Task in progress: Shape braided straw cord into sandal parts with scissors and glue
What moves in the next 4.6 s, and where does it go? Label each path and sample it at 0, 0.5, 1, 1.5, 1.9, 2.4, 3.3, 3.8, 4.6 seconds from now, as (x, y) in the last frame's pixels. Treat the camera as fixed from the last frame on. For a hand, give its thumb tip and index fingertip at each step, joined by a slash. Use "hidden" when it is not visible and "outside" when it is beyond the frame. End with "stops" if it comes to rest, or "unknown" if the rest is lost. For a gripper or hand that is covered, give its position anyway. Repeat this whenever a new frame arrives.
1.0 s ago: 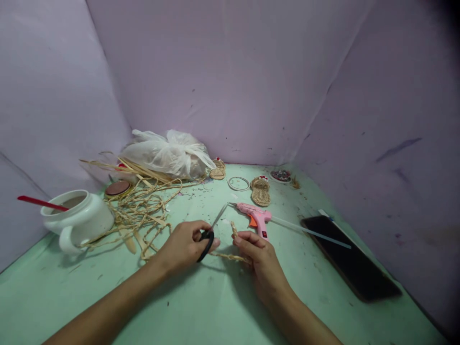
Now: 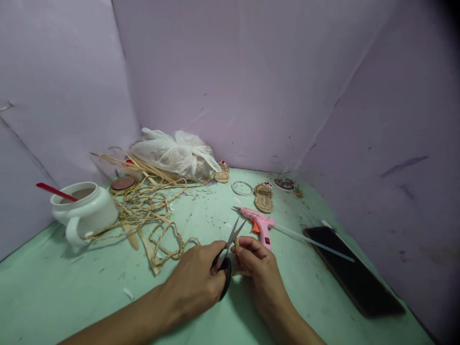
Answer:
black-handled scissors: (228, 249) (228, 250) (226, 252) (226, 250) (227, 250) (224, 249) (198, 198) stops
braided straw cord: (237, 270) (239, 273) (238, 273) (237, 274) (238, 275) (236, 274) (235, 261) (227, 263) (232, 243)
left hand: (222, 269)/(227, 267) (220, 270)/(224, 268) (221, 272)/(224, 277) (218, 271)/(220, 275) (220, 271)/(224, 275) (214, 269)/(219, 274) (225, 228)/(222, 234) (222, 239)/(223, 246) (215, 234)/(216, 240)
right hand: (235, 246)/(235, 243) (235, 242)/(232, 245) (235, 243)/(231, 245) (234, 245)/(229, 244) (236, 241)/(232, 243) (235, 243)/(230, 244) (239, 237)/(242, 236) (239, 244)/(229, 241) (259, 231)/(262, 235)

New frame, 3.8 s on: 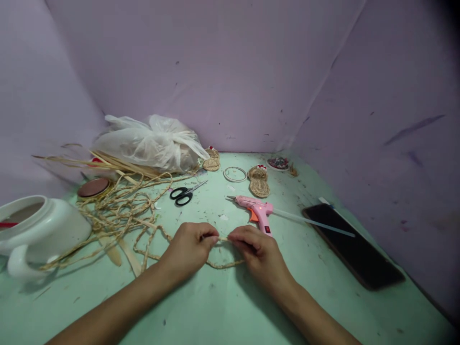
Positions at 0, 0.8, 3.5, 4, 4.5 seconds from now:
braided straw cord: (226, 265) (229, 240) (219, 229) stops
left hand: (217, 238)/(219, 245) (209, 233)/(211, 239) (201, 236)/(201, 242) stops
right hand: (237, 241)/(225, 240) (257, 222)/(260, 225) unknown

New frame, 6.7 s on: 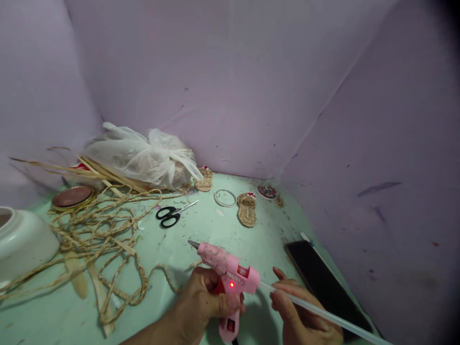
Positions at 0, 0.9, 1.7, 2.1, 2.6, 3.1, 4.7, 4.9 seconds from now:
pink hot glue gun: (229, 274) (229, 276) (229, 277) (231, 283) (232, 279) (251, 281) (237, 284) (236, 284)
braided straw cord: (166, 273) (166, 273) (166, 273) (166, 273) (166, 273) (166, 273) (206, 257) (206, 257)
long translucent glue stick: (322, 313) (329, 316) (318, 330) (325, 333) (334, 315) (335, 327) (306, 306) (305, 307)
left hand: (243, 301)/(245, 301) (244, 306)/(242, 304) (242, 306)/(244, 310) (246, 317)/(244, 316) (247, 309)/(246, 309) (250, 300)/(235, 325) (187, 266)/(189, 272) (186, 266)/(189, 272)
right hand: (275, 289)/(277, 291) (271, 294)/(268, 296) (267, 299)/(268, 296) (269, 299)/(269, 307) (266, 290)/(264, 304) (256, 291)/(238, 286) (235, 297)/(227, 304) (235, 297)/(227, 305)

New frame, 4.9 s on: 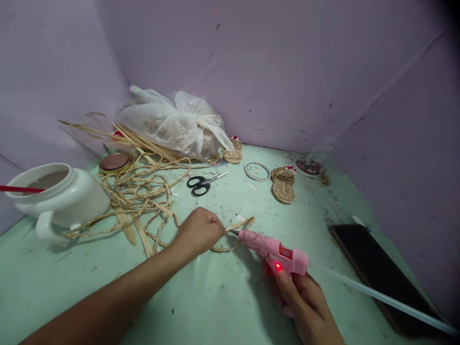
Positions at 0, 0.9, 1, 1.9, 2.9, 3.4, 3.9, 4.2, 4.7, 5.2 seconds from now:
pink hot glue gun: (277, 256) (278, 255) (278, 254) (279, 254) (287, 254) (298, 256) (295, 256) (292, 255) (290, 255) (289, 233)
long translucent glue stick: (379, 296) (378, 300) (379, 300) (380, 305) (356, 306) (371, 307) (362, 306) (355, 305) (344, 302) (355, 263)
left hand: (219, 232)/(221, 238) (220, 231)/(222, 238) (220, 231)/(222, 237) (220, 231)/(222, 238) (221, 230)/(222, 238) (221, 229)/(222, 237) (221, 232)/(222, 242) (228, 239)/(229, 247) stops
right hand: (277, 268)/(264, 273) (277, 270)/(265, 269) (277, 271)/(266, 269) (275, 271)/(271, 282) (282, 274)/(278, 243) (284, 275)/(280, 240) unknown

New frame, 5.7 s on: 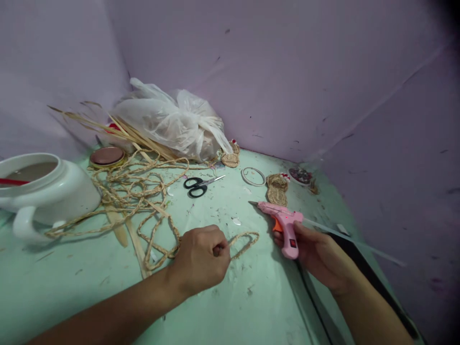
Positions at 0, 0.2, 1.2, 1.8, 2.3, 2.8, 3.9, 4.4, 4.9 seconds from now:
braided straw cord: (244, 238) (246, 242) (252, 258) (246, 258) (246, 261) (247, 264) (247, 264) (247, 263) (252, 264)
long translucent glue stick: (352, 241) (335, 251) stops
left hand: (222, 248)/(224, 259) (225, 245)/(227, 257) (230, 255)/(230, 266) (230, 255)/(229, 261) (230, 255)/(231, 266) (232, 266)/(243, 254) (233, 262)/(226, 268) (225, 260)/(240, 256) (225, 259)/(234, 260)
right hand: (294, 222)/(282, 225) (294, 242)/(293, 233) (276, 265)/(263, 239) (272, 275)/(255, 257) (262, 271)/(255, 263) (264, 271)/(259, 269) (265, 267)/(258, 267) (268, 273)/(255, 271) (270, 274)/(264, 267)

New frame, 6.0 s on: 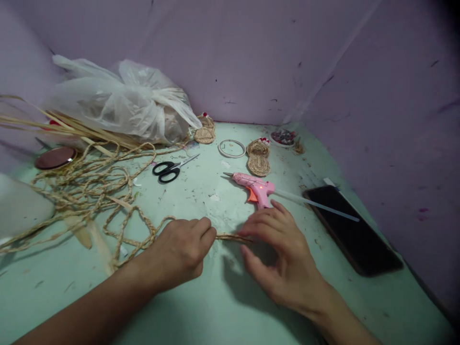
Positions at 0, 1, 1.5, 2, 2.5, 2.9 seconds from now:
left hand: (196, 242)/(210, 239) (203, 242)/(211, 239) (211, 239)/(215, 236) (213, 241)/(213, 245) (208, 239)/(213, 239) (201, 239)/(206, 241)
right hand: (254, 248)/(245, 237) (230, 238)/(227, 238) stops

